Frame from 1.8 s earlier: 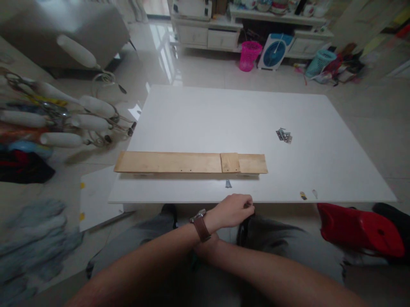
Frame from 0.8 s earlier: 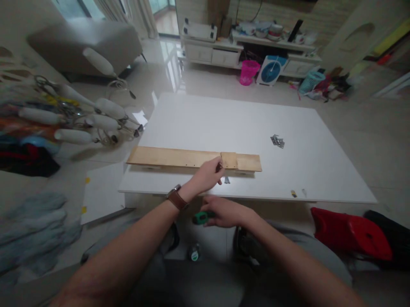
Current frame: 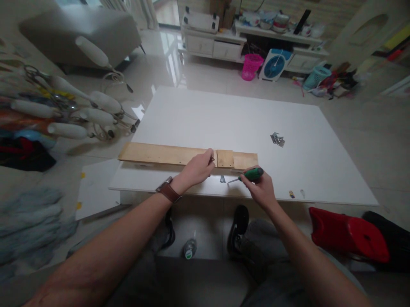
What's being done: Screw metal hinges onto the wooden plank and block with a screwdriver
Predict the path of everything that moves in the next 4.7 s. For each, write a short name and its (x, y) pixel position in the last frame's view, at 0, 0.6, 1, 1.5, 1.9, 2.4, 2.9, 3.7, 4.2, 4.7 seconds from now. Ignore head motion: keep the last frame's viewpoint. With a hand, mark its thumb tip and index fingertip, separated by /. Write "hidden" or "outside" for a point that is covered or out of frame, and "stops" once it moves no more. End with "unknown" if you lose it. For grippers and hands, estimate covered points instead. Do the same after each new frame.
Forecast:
green-handled screwdriver: (249, 175) (247, 177) (250, 175) (260, 166) (259, 162) (261, 160) (264, 161) (246, 154) (238, 147) (243, 140)
small metal hinge: (211, 159) (220, 169) hidden hidden hidden hidden hidden hidden (196, 157) (183, 149)
dark metal screw: (224, 179) (224, 179) (227, 178) (232, 178) (226, 170) (224, 172) (226, 173) (215, 168) (205, 156) (211, 149)
left hand: (211, 163)/(212, 163) (218, 173)/(220, 172) (217, 173)/(219, 172) (216, 176)/(218, 176) (225, 177)/(223, 170) (225, 172)/(225, 175) (228, 177)/(225, 178) (214, 170)/(212, 173) (200, 163)/(200, 155) (180, 153)/(185, 150)
right hand: (240, 176)/(245, 177) (239, 177)/(243, 178) (242, 175)/(246, 176) (253, 163)/(255, 166) (251, 158)/(253, 160) (254, 156)/(256, 159) (257, 157)/(258, 160) (238, 149)/(244, 151) (234, 143)/(242, 143) (239, 137)/(247, 138)

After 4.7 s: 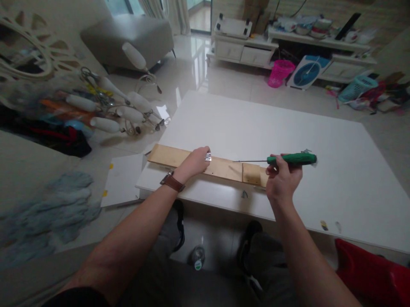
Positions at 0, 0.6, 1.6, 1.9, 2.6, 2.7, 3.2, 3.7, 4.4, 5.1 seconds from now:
green-handled screwdriver: (279, 159) (280, 162) (259, 157) (254, 156) (240, 160) (239, 159) (235, 161) (234, 160) (228, 158) (227, 155)
small metal hinge: (208, 157) (209, 164) (213, 174) stops
dark metal screw: (236, 161) (235, 165) (219, 162) (216, 165) (212, 174) stops
left hand: (205, 160)/(210, 159) (207, 167)/(211, 162) (209, 176)/(211, 179) (208, 178)/(210, 180) (208, 179)/(211, 181) (208, 179)/(211, 181) (209, 179)/(211, 182) (208, 178)/(211, 181) (206, 178)/(212, 180) (205, 173)/(210, 178)
right hand: (276, 155)/(283, 157) (274, 157)/(281, 158) (254, 153)/(263, 154) (248, 151)/(256, 153) (230, 157)/(236, 156) (229, 158)/(235, 157) (224, 160)/(232, 162) (223, 160)/(230, 160) (222, 161)/(225, 153) (216, 157)/(230, 148)

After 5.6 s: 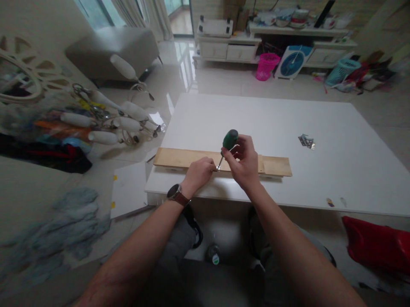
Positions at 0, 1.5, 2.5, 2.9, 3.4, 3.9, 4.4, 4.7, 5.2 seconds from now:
right hand: (222, 149)/(231, 141) (222, 151)/(235, 138) (228, 150)/(234, 131) (223, 150)/(232, 135) (221, 151)/(231, 134) (222, 152)/(231, 132) stops

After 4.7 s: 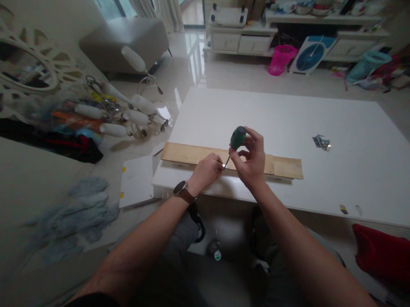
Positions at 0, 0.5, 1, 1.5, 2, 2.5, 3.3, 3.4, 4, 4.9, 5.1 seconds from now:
right hand: (231, 150)/(242, 127) (232, 152)/(241, 127) (229, 153)/(240, 128) (231, 157)/(240, 128) (229, 157)/(238, 131) (228, 156)/(231, 139) (229, 156)/(234, 137) (228, 156)/(233, 137) (226, 155)/(226, 143) stops

